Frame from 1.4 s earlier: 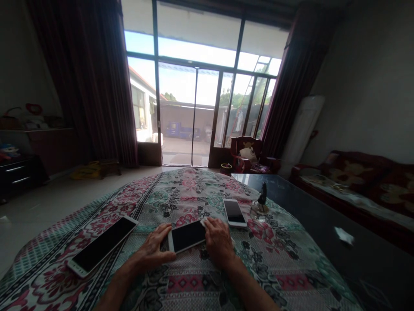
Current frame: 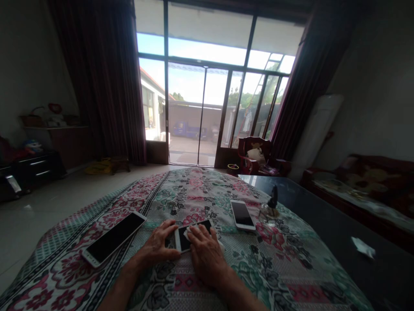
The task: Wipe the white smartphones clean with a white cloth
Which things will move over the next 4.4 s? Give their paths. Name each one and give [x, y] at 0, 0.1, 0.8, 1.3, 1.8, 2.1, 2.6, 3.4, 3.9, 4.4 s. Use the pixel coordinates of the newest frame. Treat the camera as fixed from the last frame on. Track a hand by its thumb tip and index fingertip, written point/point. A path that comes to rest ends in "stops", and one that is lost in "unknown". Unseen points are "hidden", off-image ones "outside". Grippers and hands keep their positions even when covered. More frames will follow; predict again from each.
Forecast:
white smartphone: [193, 235] [195, 233] [197, 233] [196, 232] [198, 225] [198, 225] [199, 225] [196, 226] [195, 227] [198, 225]
white cloth: [190, 233] [188, 241] [178, 234] [179, 229] [181, 224] [181, 222] [183, 230] [204, 222] [189, 227] [182, 226]
left hand: [175, 253]/[177, 227] [176, 254]/[177, 227] [176, 254]/[176, 228] [175, 251]/[175, 227] [175, 235]/[177, 226] [175, 235]/[178, 226] [175, 237]/[179, 217] [177, 241]/[183, 215] [177, 240]/[183, 217] [177, 244]/[183, 220]
right hand: [191, 246]/[184, 235] [193, 258]/[183, 244] [184, 247]/[174, 236] [183, 237]/[176, 228] [186, 234]/[179, 226] [185, 230]/[179, 222] [189, 243]/[179, 233] [206, 226]/[201, 225] [193, 232]/[186, 228] [185, 234]/[180, 225]

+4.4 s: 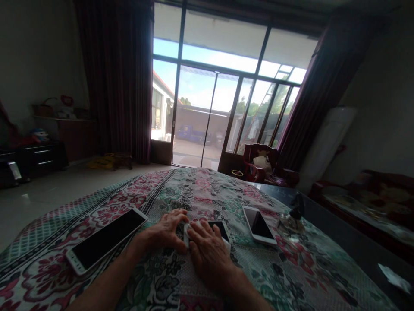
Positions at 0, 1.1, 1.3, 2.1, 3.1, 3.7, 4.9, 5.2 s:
white cloth: [190, 231] [203, 224] [212, 222] [198, 234] [213, 226] [212, 226] [204, 224] [214, 221]
right hand: [193, 242]/[186, 230] [207, 230]/[202, 224] [212, 228]/[208, 221] [198, 249]/[192, 236] [216, 231]/[211, 224] [215, 231]/[210, 225] [207, 232]/[201, 224] [217, 226]/[212, 219]

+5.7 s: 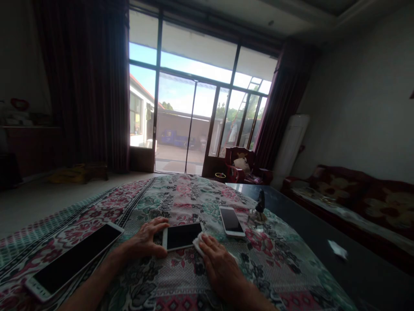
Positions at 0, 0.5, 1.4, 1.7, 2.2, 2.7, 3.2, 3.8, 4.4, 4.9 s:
white cloth: [199, 242] [194, 226] [178, 235] [179, 237] [172, 241] [174, 236] [181, 230] [187, 227] [187, 228] [180, 232]
right hand: [205, 256]/[197, 242] [199, 235]/[193, 225] [183, 248]/[174, 238] [189, 247]/[178, 244] [181, 257]/[169, 252] [182, 249]/[172, 240] [186, 241]/[179, 230] [190, 237]/[185, 227] [193, 237]/[186, 229] [188, 244]/[179, 235]

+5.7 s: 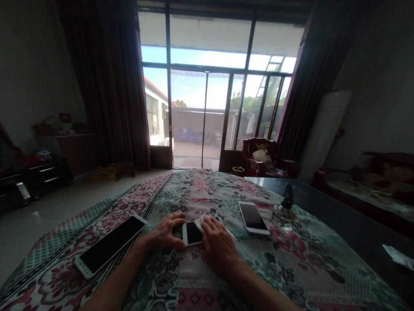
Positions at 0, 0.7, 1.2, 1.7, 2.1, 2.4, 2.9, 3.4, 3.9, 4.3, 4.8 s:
white cloth: [201, 223] [208, 221] [208, 220] [206, 223] [207, 222] [208, 222] [208, 224] [195, 224] [193, 224] [217, 223] [189, 226]
left hand: [183, 249]/[186, 223] [189, 253]/[187, 225] [190, 255]/[186, 228] [186, 259]/[187, 229] [184, 253]/[185, 226] [182, 249]/[184, 227] [186, 244]/[191, 230] [185, 245]/[190, 231] [185, 245]/[186, 232] stops
right hand: [204, 234]/[200, 223] [211, 229]/[207, 220] [214, 231]/[207, 221] [211, 230]/[204, 224] [211, 231]/[205, 224] [211, 228]/[207, 228] [213, 228]/[206, 229] [199, 230]/[193, 231] [197, 230]/[192, 230] [219, 230]/[213, 227] [192, 232]/[189, 230]

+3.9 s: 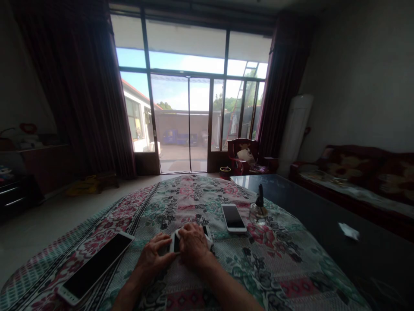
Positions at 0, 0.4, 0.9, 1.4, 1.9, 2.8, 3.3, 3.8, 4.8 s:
white cloth: [180, 232] [201, 228] [176, 234] [201, 228] [194, 229] [201, 230] [190, 230] [188, 239] [203, 243]
right hand: [183, 237]/[179, 238] [203, 234]/[198, 232] [179, 239]/[176, 239] [204, 233]/[198, 228] [197, 237]/[192, 230] [203, 234]/[198, 228] [191, 236]/[187, 230] [189, 249]/[184, 240] [207, 255]/[199, 244]

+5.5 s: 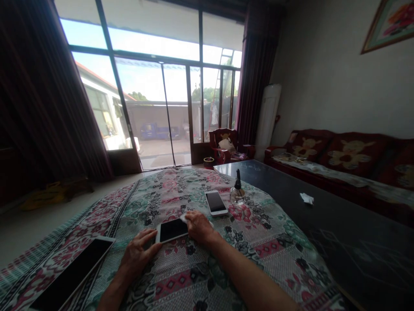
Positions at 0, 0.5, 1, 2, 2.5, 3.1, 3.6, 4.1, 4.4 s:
white cloth: [186, 218] [190, 229] [190, 231] [190, 231] [188, 230] [162, 241] [182, 234] [162, 240] [189, 223]
right hand: [190, 222]/[183, 224] [195, 237]/[186, 231] [194, 238]/[187, 237] [196, 240]/[189, 231] [193, 239]/[184, 233] [167, 249]/[159, 243] [187, 240]/[178, 235] [167, 247]/[161, 244] [193, 226]/[186, 226]

